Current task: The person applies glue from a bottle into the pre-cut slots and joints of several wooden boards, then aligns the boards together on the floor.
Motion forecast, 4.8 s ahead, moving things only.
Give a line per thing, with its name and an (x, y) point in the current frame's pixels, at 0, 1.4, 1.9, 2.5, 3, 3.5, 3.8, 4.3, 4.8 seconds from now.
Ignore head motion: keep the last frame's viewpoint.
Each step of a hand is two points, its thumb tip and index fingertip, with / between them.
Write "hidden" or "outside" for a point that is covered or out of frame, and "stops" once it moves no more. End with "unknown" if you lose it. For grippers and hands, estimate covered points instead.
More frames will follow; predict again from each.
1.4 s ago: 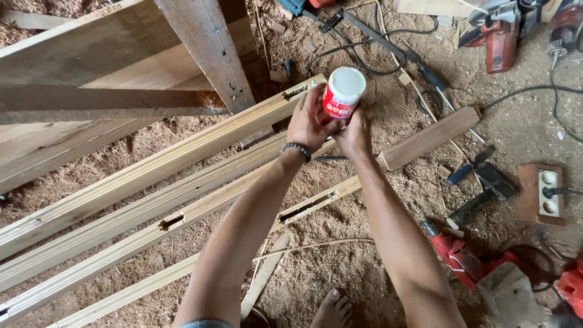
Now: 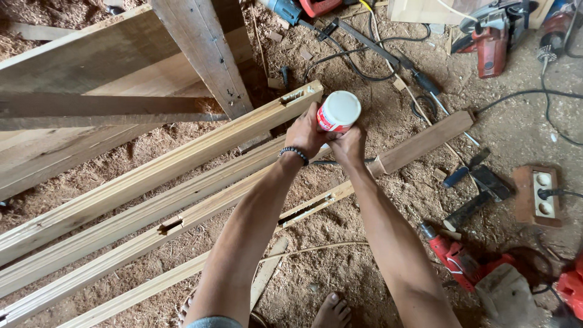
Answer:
red and white glue bottle: (337, 114) (345, 111) (341, 112) (339, 107) (323, 111) (141, 155) (102, 192) (119, 191) (115, 199)
left hand: (339, 140)/(322, 119) (347, 136)/(330, 111) (343, 139)/(325, 117) (354, 134)/(327, 101) (333, 137)/(317, 119) (174, 174)/(148, 154) (138, 205)/(103, 193) (145, 206)/(120, 198) (144, 212)/(121, 201)
right hand: (332, 141)/(336, 133) (342, 139)/(344, 129) (337, 141)/(342, 132) (343, 139)/(350, 114) (325, 144)/(334, 118) (155, 192)/(152, 162) (118, 208)/(115, 190) (146, 207)/(137, 200) (134, 216)/(123, 205)

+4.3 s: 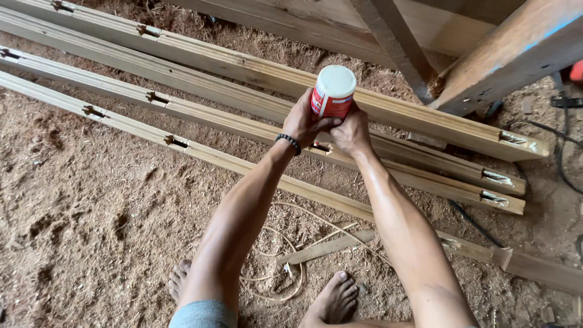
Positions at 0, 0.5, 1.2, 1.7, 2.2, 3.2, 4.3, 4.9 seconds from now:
red and white glue bottle: (332, 96) (333, 101) (327, 98) (322, 100) (261, 60) (129, 54) (135, 58) (121, 64)
left hand: (343, 125)/(325, 100) (344, 131)/(328, 105) (338, 127)/(321, 97) (329, 130)/(316, 100) (255, 98)/(258, 56) (149, 77)/(125, 58) (150, 85)/(123, 60) (149, 86)/(122, 69)
right hand: (336, 125)/(334, 114) (333, 126)/(334, 111) (331, 126)/(330, 110) (314, 134)/(328, 107) (259, 108)/(280, 77) (147, 77)/(137, 61) (146, 85)/(143, 69) (136, 96)/(132, 63)

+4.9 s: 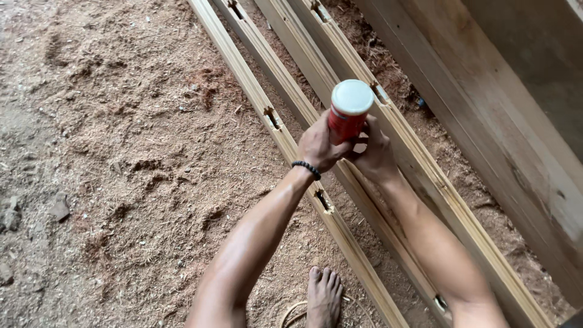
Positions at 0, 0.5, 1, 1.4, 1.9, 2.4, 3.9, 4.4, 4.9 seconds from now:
red and white glue bottle: (348, 114) (347, 44) outside outside outside outside outside outside outside
left hand: (354, 148)/(340, 112) (351, 83)/(333, 49) outside outside outside outside outside outside outside
right hand: (338, 150)/(360, 123) (335, 99)/(353, 66) outside outside outside outside outside outside outside

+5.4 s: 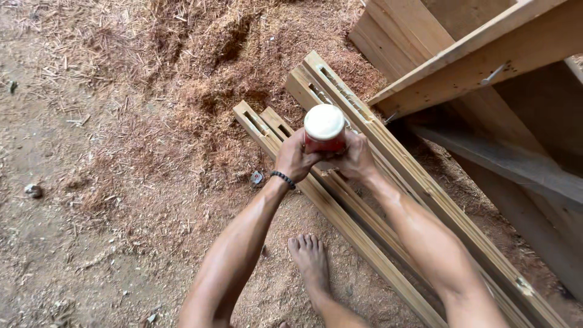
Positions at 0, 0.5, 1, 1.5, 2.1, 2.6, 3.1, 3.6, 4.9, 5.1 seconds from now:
red and white glue bottle: (324, 131) (305, 116) (289, 95) (277, 90) (303, 112) (323, 128) (336, 143) (315, 134) (384, 109) (488, 144)
left hand: (323, 161)/(318, 148) (307, 143)/(301, 134) (295, 121)/(285, 108) (281, 118)/(270, 99) (304, 141)/(295, 117) (322, 155)/(314, 133) (337, 170)/(327, 148) (344, 166)/(304, 131) (371, 145)/(374, 95) (451, 166)/(485, 124)
right hand: (324, 161)/(332, 149) (301, 146)/(314, 136) (289, 124)/(300, 115) (274, 115)/(281, 109) (300, 136)/(302, 131) (319, 151)/(321, 146) (328, 163)/(337, 159) (337, 167)/(333, 152) (353, 139)/(375, 124) (444, 157)/(475, 154)

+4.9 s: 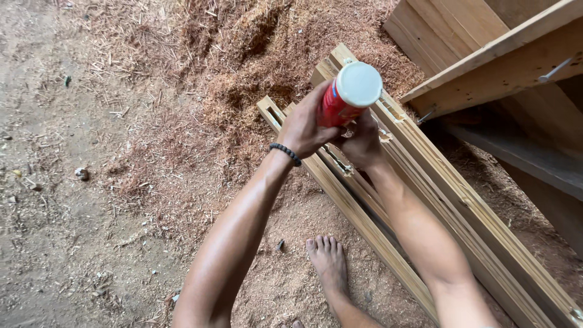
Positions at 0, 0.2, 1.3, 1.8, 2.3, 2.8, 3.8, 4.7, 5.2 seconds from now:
red and white glue bottle: (348, 97) (453, 107) (420, 153) outside outside outside outside outside outside
long narrow board with short slots: (369, 230) (369, 230) (369, 230) (369, 230) (485, 306) (462, 284) (468, 278) (477, 290) (478, 293)
left hand: (344, 136)/(335, 85) (432, 139)/(457, 88) (420, 148)/(424, 158) outside outside outside outside outside outside
right hand: (325, 134)/(345, 114) (420, 132)/(454, 121) (432, 189)/(485, 159) outside outside outside outside outside outside

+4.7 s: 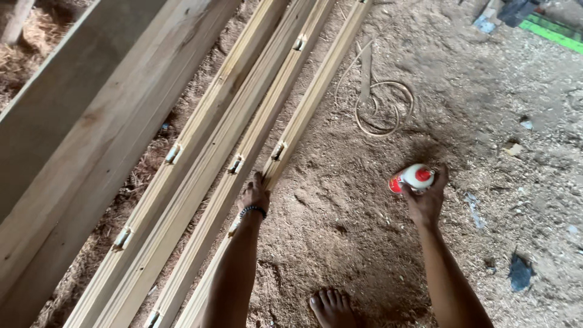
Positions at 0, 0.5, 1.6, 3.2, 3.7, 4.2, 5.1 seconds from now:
red and white glue bottle: (413, 179) (414, 178) (414, 178) (414, 178) hidden hidden outside
long narrow board with short slots: (276, 166) (276, 166) (260, 202) (257, 201) (232, 239) (191, 306) outside
long narrow board with long end slot: (230, 178) (230, 178) (215, 199) (190, 221) (184, 252) outside outside
left hand: (269, 198)/(261, 180) (269, 196)/(260, 184) (220, 227)/(210, 213) (232, 248)/(216, 233) (228, 262)/(222, 253) outside outside
right hand: (400, 190)/(443, 170) (403, 193)/(452, 180) (267, 199)/(253, 196) (268, 203)/(249, 188) unknown

